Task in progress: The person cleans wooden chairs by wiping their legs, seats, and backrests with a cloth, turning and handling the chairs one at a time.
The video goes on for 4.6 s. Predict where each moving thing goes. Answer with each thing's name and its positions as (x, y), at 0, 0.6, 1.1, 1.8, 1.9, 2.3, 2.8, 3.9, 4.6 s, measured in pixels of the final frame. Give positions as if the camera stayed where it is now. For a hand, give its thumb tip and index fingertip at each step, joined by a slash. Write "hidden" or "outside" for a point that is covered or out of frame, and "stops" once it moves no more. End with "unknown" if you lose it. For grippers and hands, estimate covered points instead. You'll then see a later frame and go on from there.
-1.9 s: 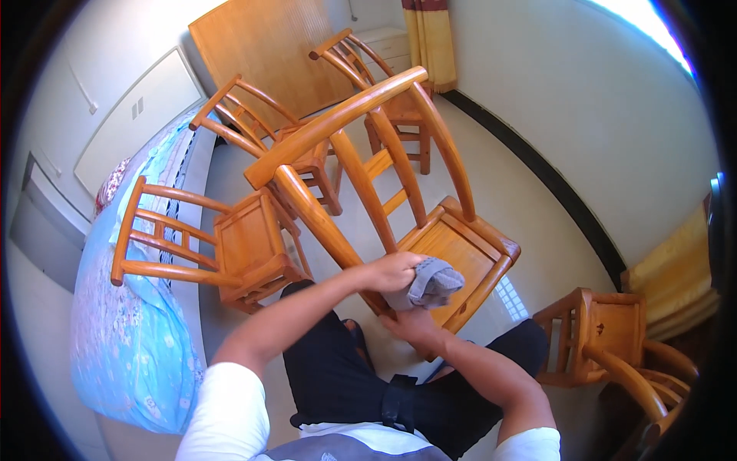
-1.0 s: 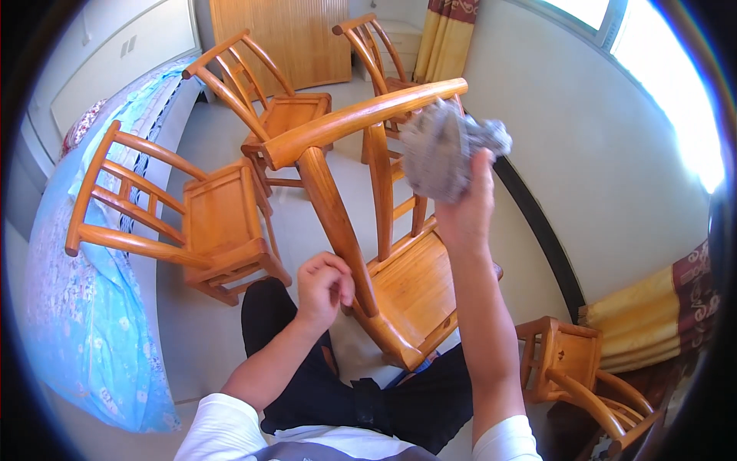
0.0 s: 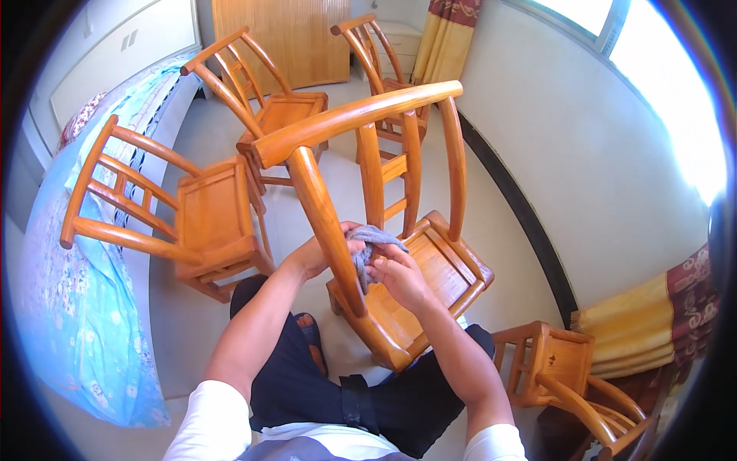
grey cleaning cloth: (371, 247) (353, 180) (366, 263) (359, 210) (364, 230) (364, 258) (343, 256) (392, 214) (437, 165)
left hand: (355, 226)/(369, 231) (328, 133)/(348, 129) (379, 237)/(381, 243) (342, 175)/(360, 178) (353, 195)/(369, 201) (376, 238)/(376, 242) (349, 252)/(344, 253) (298, 190)/(344, 215) (341, 213)/(343, 213)
right hand: (379, 256)/(370, 244) (371, 300)/(364, 288) (365, 301)/(365, 287) (367, 299)/(361, 287) (367, 299)/(361, 287) (368, 299)/(362, 287) (370, 296)/(363, 285) (378, 250)/(393, 228) (443, 153)/(446, 143)

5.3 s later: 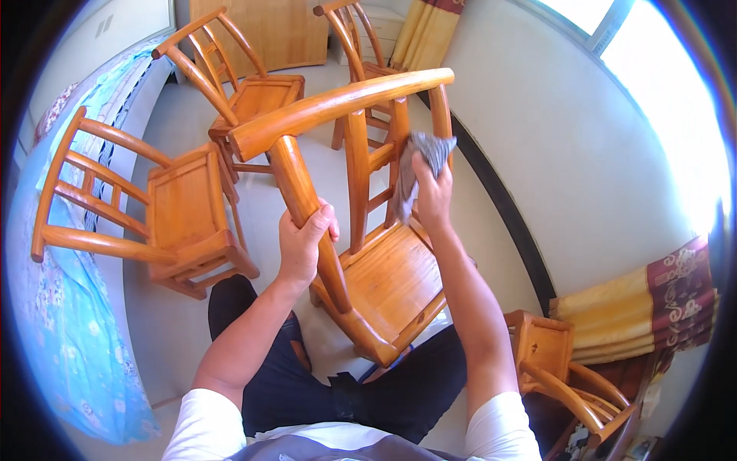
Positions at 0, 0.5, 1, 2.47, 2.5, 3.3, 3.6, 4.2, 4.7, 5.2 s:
grey cleaning cloth: (420, 165) (395, 142) (390, 152) (380, 216) (378, 217) (368, 229) (385, 199) (378, 175) (377, 178) (378, 196)
left hand: (328, 208)/(328, 211) (328, 208)/(328, 212) (331, 210)/(331, 216) (322, 203)/(322, 205) (323, 203)/(322, 205) (316, 200)/(318, 206) stops
right hand: (416, 158)/(417, 147) (396, 108)/(414, 104) (394, 122)/(399, 123) (370, 227)/(371, 213) (362, 232)/(364, 214) (364, 241)/(369, 219) (400, 191)/(394, 168) (366, 159)/(376, 156) (366, 195)/(369, 172) (368, 188)/(368, 173)

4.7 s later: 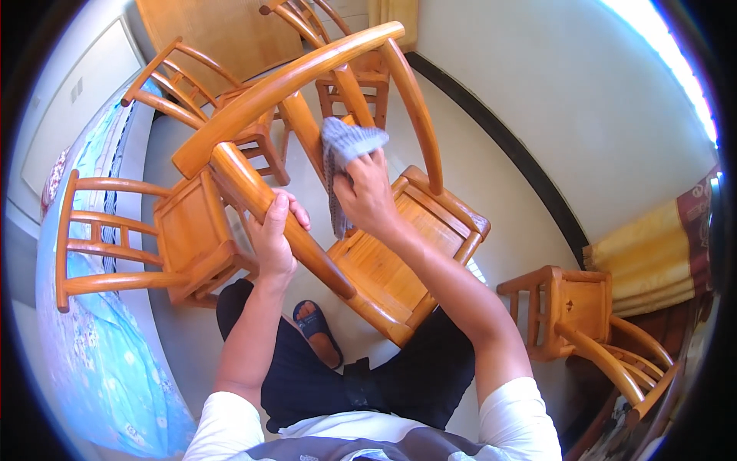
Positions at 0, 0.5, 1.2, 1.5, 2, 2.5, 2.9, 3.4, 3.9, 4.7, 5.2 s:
grey cleaning cloth: (346, 156) (356, 173) (348, 174) (347, 175) (362, 192) (362, 212) (364, 209) (363, 214) (388, 211) (365, 105) (324, 43)
right hand: (339, 176)/(336, 152) (342, 167)/(342, 152) (338, 186)/(341, 161) (330, 191)/(338, 172) (368, 181)/(360, 167) (366, 209)/(353, 196) (361, 200)/(358, 184) (372, 222)/(363, 207) (411, 197)/(422, 188) (374, 136)/(369, 105) (360, 35)/(345, 25)

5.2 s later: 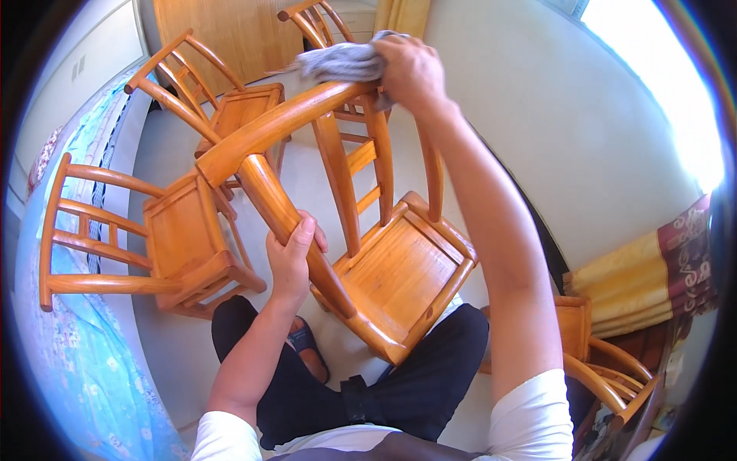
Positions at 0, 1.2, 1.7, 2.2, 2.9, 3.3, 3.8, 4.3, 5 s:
grey cleaning cloth: (348, 63) (418, 140) (418, 157) (410, 107) (418, 209) (417, 224) (407, 203) (407, 198) (356, 272)
right hand: (384, 61)/(371, 49) (408, 133)/(430, 103) (411, 145)/(435, 107) (401, 102)/(424, 83) (430, 212)/(436, 214) (428, 235)/(430, 238) (403, 178)/(402, 175) (409, 214)/(416, 205) (368, 278)/(371, 280)

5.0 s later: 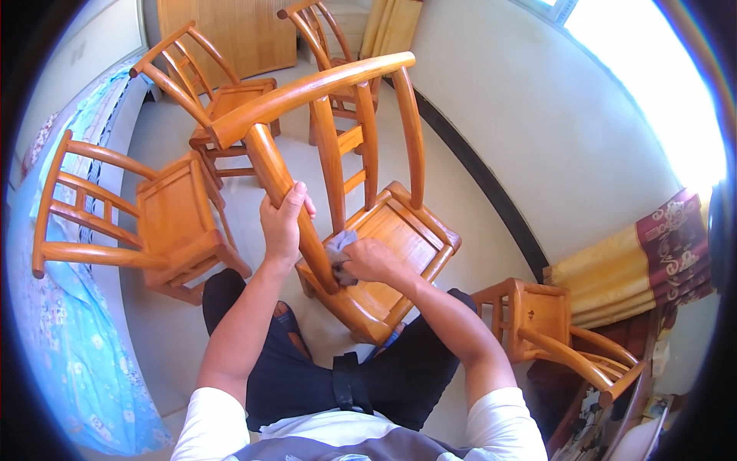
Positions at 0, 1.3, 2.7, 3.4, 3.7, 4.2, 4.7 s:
grey cleaning cloth: (342, 254) (326, 223) (225, 138) (313, 100) (395, 77) (424, 71) (426, 168)
left hand: (300, 186)/(304, 192) (279, 192)/(298, 182) (290, 192)/(311, 196) (295, 198)/(320, 201) (294, 200)/(319, 202) (292, 198)/(320, 203) (289, 196)/(317, 202)
right hand: (353, 260)/(357, 262) (323, 254)/(326, 222) (218, 150)/(207, 110) (296, 71)/(305, 60) (377, 43)/(385, 39) (432, 54)/(435, 58) (429, 152)/(436, 148)

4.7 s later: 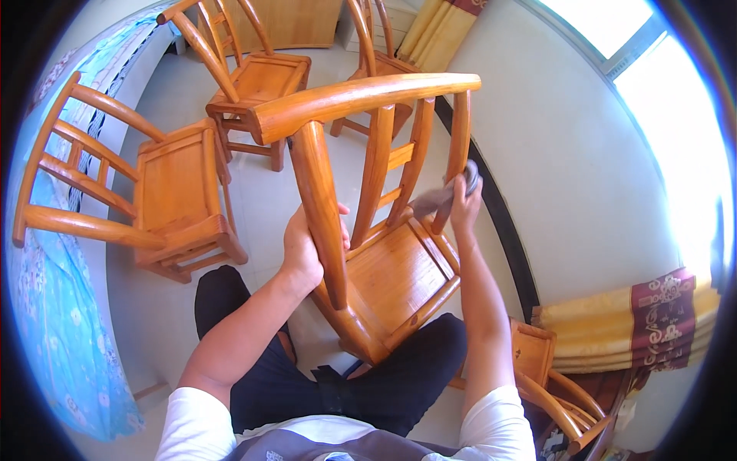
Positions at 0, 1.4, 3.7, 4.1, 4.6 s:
grey cleaning cloth: (451, 191) (456, 108) (418, 139) (393, 217) (408, 202)
right hand: (459, 177)/(465, 173) (444, 98)/(467, 101) (417, 128)/(418, 123) (383, 221)/(387, 209) (388, 198)/(406, 188)

